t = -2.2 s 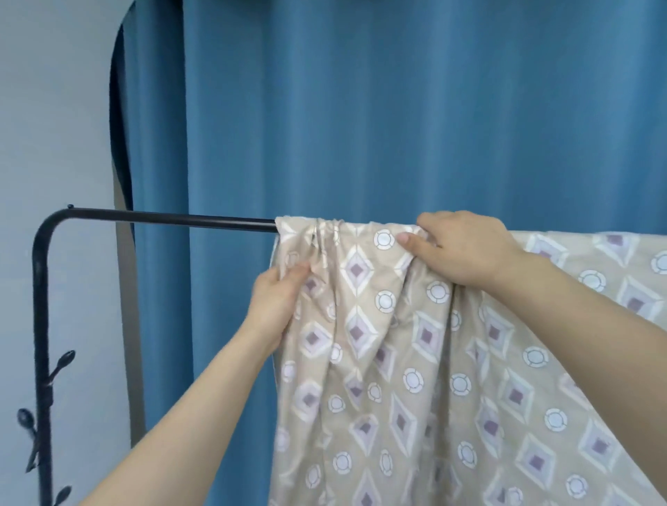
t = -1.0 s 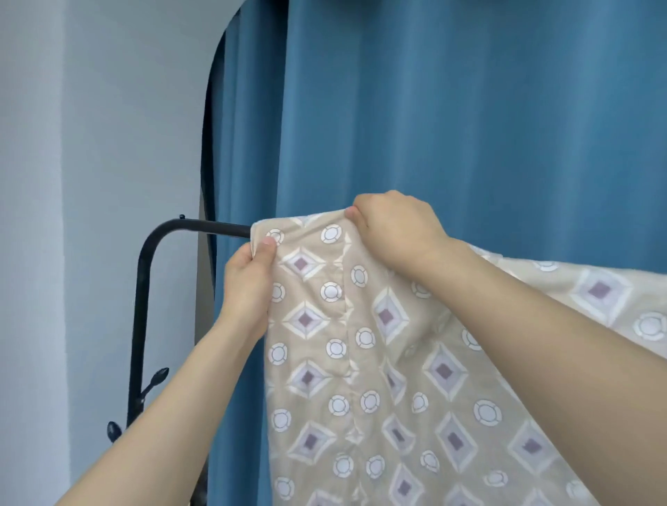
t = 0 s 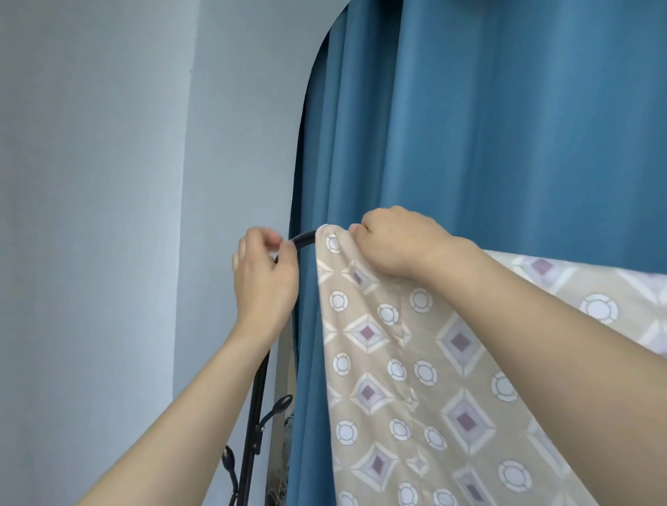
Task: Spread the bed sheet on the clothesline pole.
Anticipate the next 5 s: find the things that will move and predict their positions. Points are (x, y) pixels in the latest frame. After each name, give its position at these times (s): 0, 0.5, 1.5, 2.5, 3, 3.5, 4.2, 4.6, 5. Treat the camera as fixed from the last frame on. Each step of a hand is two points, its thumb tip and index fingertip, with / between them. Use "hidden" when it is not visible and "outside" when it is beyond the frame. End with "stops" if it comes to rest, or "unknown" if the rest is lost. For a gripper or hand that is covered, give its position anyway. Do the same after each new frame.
beige diamond-patterned bed sheet: (459, 386) (447, 381) (390, 358) (270, 347) (220, 374) (223, 383) (224, 356) (238, 383) (223, 365)
left hand: (283, 241)/(282, 242) (343, 216)/(345, 236) (338, 218)/(328, 239) (283, 219)/(278, 237) (273, 234)/(268, 246) (256, 270)/(249, 275) (221, 211)/(223, 238) (264, 261)/(258, 263) (267, 267)/(253, 275)
right hand: (356, 220)/(372, 245) (368, 217)/(388, 250) (385, 215)/(407, 258) (298, 291)/(292, 305) (252, 283)/(247, 300) (285, 215)/(298, 244) (310, 215)/(307, 238) (304, 193)/(290, 214) (257, 184)/(249, 200)

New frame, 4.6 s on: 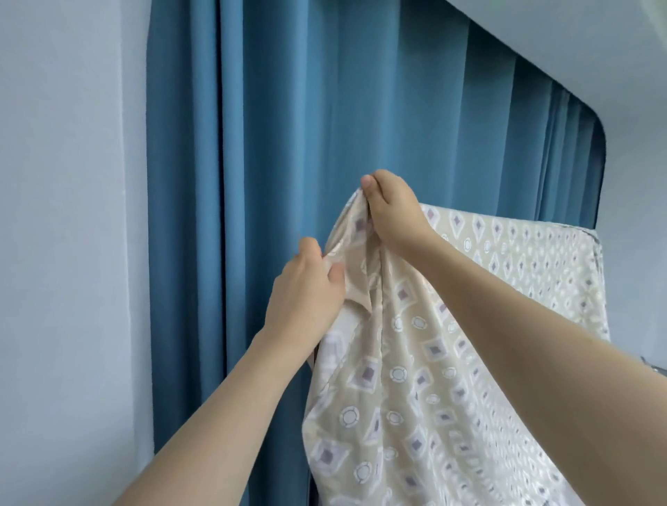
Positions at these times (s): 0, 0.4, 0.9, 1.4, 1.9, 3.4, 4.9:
beige diamond-patterned bed sheet: (448, 365) (436, 360) (421, 383) (409, 410) (400, 429) (428, 407) (408, 380)
left hand: (337, 255)/(319, 261) (303, 266)/(307, 279) (266, 248)/(241, 237) (273, 292)/(286, 292) (304, 369)/(297, 392) (271, 348)/(290, 341) (320, 314)/(316, 336)
right hand: (367, 175)/(378, 199) (323, 159)/(340, 181) (335, 199)/(353, 226) (338, 215)/(345, 235) (284, 275)/(298, 282) (301, 328)/(294, 287) (349, 297)/(352, 302)

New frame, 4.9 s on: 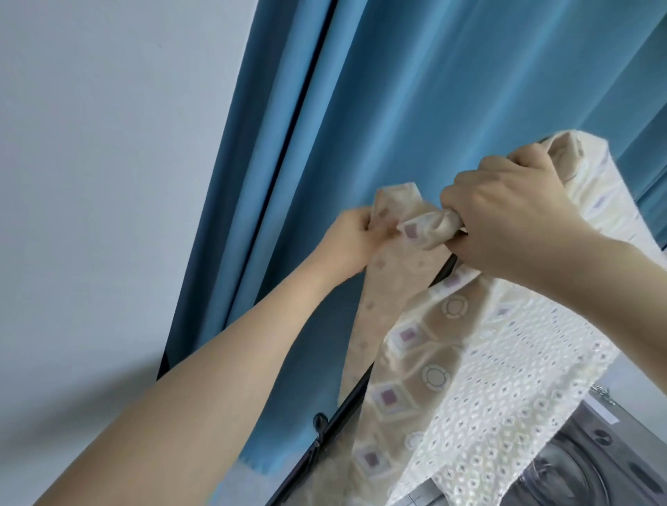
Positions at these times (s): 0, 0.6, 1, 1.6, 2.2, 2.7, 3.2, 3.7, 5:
beige diamond-patterned bed sheet: (490, 334) (488, 328) (477, 322) (474, 343) (468, 373) (458, 391) (441, 400) (426, 412) (530, 323)
left hand: (403, 222)/(387, 244) (400, 328)/(403, 329) unknown
right hand: (464, 215)/(473, 222) (428, 225)/(460, 223) (446, 208)/(446, 215) (418, 211)/(427, 206) (348, 296)/(350, 240) (389, 262)/(372, 268) (367, 257)/(368, 264) (357, 234)/(353, 245) (574, 143)/(548, 147)

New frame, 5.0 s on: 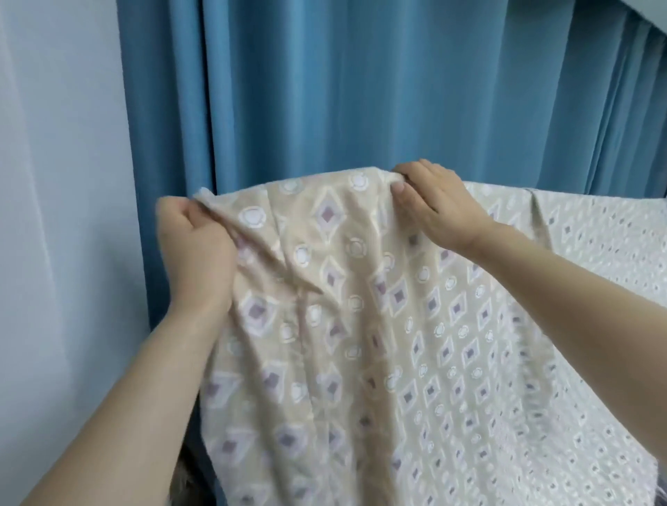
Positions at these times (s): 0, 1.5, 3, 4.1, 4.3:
beige diamond-patterned bed sheet: (427, 344) (514, 291) (623, 273) (655, 262) (653, 261)
left hand: (192, 203)/(205, 210) (459, 176)/(461, 177) (613, 182)/(604, 192) outside/(659, 199) outside/(664, 197)
right hand: (398, 179)/(396, 183) (529, 181)/(531, 199) (621, 189)/(608, 194) outside outside

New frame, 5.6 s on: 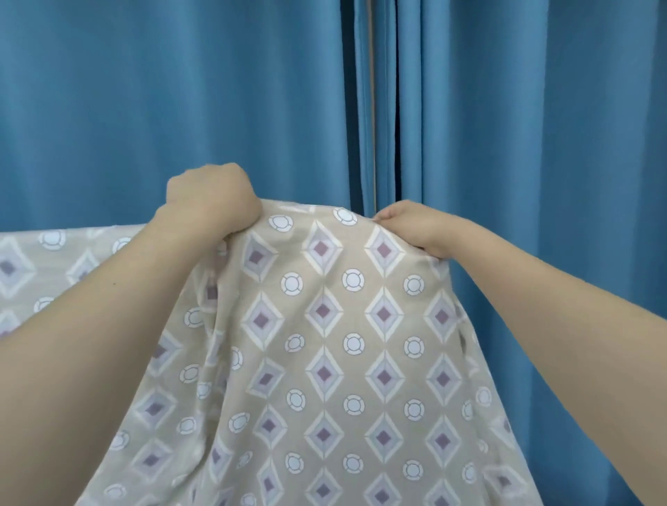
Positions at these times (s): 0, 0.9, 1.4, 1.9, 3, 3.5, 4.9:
beige diamond-patterned bed sheet: (302, 365) (357, 424) (369, 403) (362, 305) (328, 350) (305, 322) (310, 356)
left hand: (233, 193)/(230, 200) (433, 278)/(431, 277) (415, 258)/(426, 255) (220, 125)/(221, 115) (377, 191)/(378, 202) (259, 139)/(266, 141) (351, 221)/(358, 211)
right hand: (357, 226)/(372, 244) (472, 409)/(449, 403) (519, 324)/(503, 336) (461, 96)/(482, 126) (463, 334)/(449, 333) (437, 179)/(447, 190) (442, 348)/(444, 354)

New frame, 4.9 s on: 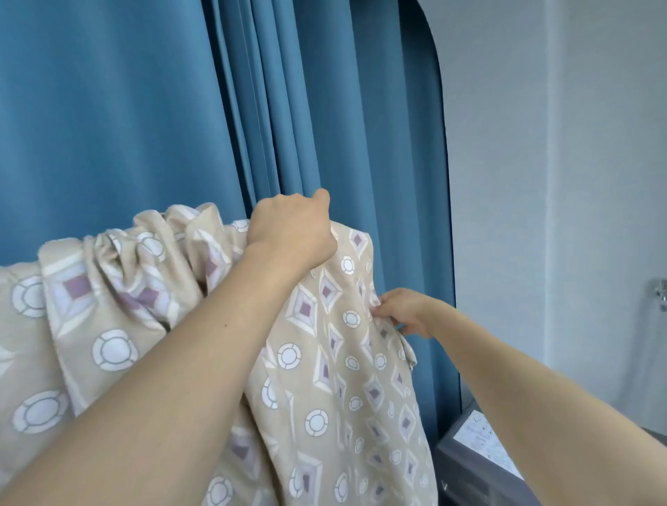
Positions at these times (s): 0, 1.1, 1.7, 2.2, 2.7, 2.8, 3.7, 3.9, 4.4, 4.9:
beige diamond-patterned bed sheet: (276, 365) (283, 370) (286, 371) (294, 365) (275, 345) (276, 346) (128, 396) (92, 421) outside outside
left hand: (310, 219)/(313, 210) (298, 216)/(311, 207) (290, 215)/(302, 203) (284, 205)/(289, 188) (244, 166)/(247, 162) (246, 166)/(248, 165) (153, 214)/(137, 224) (117, 227)/(92, 241) outside outside
right hand: (372, 313)/(372, 318) (395, 361)/(389, 371) (426, 313)/(414, 315) (389, 326)/(378, 329) (377, 255)/(375, 262) (369, 226)/(368, 244) (245, 188)/(268, 224) (210, 196)/(244, 240) (209, 207)/(241, 244) outside/(27, 294)

